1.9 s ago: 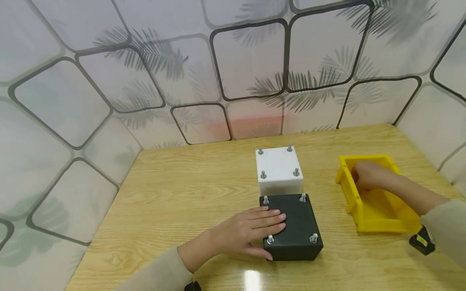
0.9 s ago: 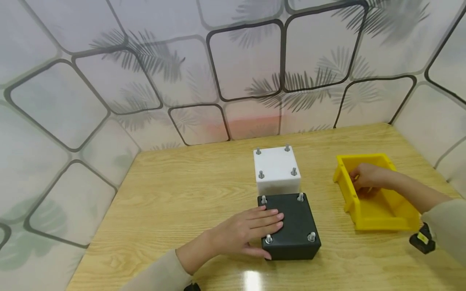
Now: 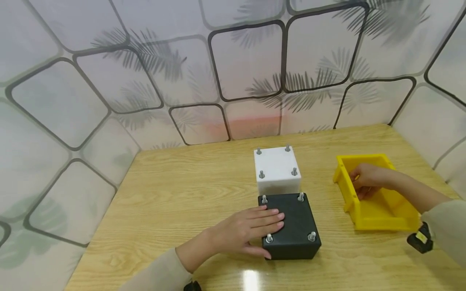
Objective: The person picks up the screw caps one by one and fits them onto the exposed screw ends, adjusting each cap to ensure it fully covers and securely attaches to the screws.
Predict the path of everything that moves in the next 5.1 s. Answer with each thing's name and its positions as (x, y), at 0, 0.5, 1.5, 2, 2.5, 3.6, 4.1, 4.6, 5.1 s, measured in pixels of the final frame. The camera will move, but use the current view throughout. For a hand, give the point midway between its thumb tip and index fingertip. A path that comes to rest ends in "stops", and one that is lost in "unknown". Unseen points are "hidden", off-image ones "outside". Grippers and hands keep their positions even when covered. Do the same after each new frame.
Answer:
small red screw cap: hidden hidden (356, 180) (357, 177) (356, 177) (353, 182) (344, 182) (334, 183) (324, 184)
right hand: (348, 188) (349, 184) (354, 178) (355, 175) (354, 175) (351, 178) (344, 179) (333, 180) (323, 183)

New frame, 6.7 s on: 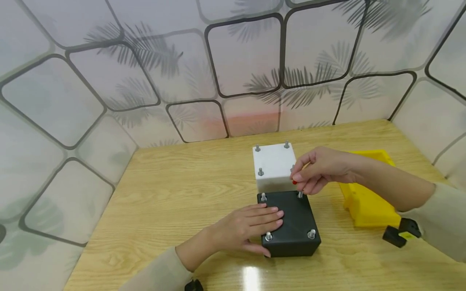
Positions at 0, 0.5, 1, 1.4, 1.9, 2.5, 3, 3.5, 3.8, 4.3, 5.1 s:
small red screw cap: (294, 182) (281, 184) (270, 188) (267, 191) stops
right hand: (293, 181) (281, 182) (269, 186) (266, 188) (260, 190) (261, 191) (261, 193) (262, 190) (262, 191) (262, 193) (271, 182)

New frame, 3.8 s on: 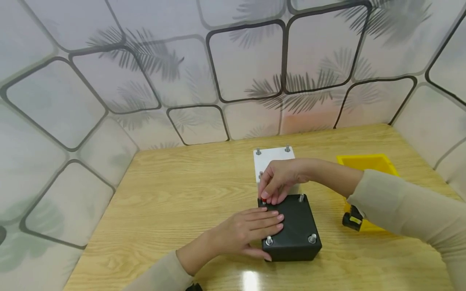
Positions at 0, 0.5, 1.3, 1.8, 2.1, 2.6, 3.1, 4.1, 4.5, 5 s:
right hand: (261, 198) (261, 199) (270, 189) (280, 184) (289, 182) (303, 179) (316, 177) (339, 168) (343, 166) (350, 167)

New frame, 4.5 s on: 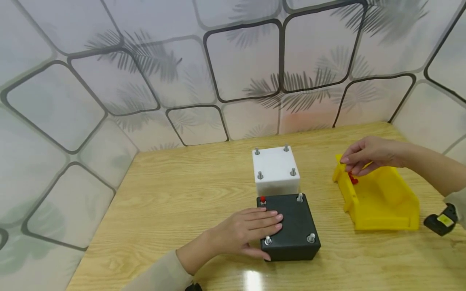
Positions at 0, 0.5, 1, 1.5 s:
right hand: (342, 164) (348, 165) (350, 168) (351, 175)

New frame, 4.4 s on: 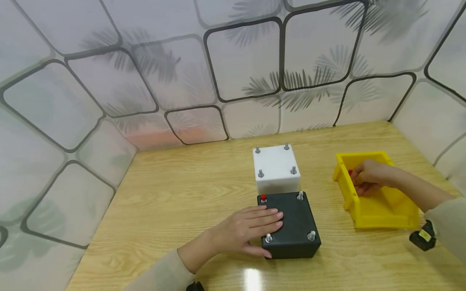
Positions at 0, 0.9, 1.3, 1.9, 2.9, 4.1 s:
small red screw cap: hidden (356, 179) (359, 178) (359, 176) (352, 187) (334, 208)
right hand: (352, 184) (354, 178) (357, 176) (358, 175) (351, 186) (335, 206)

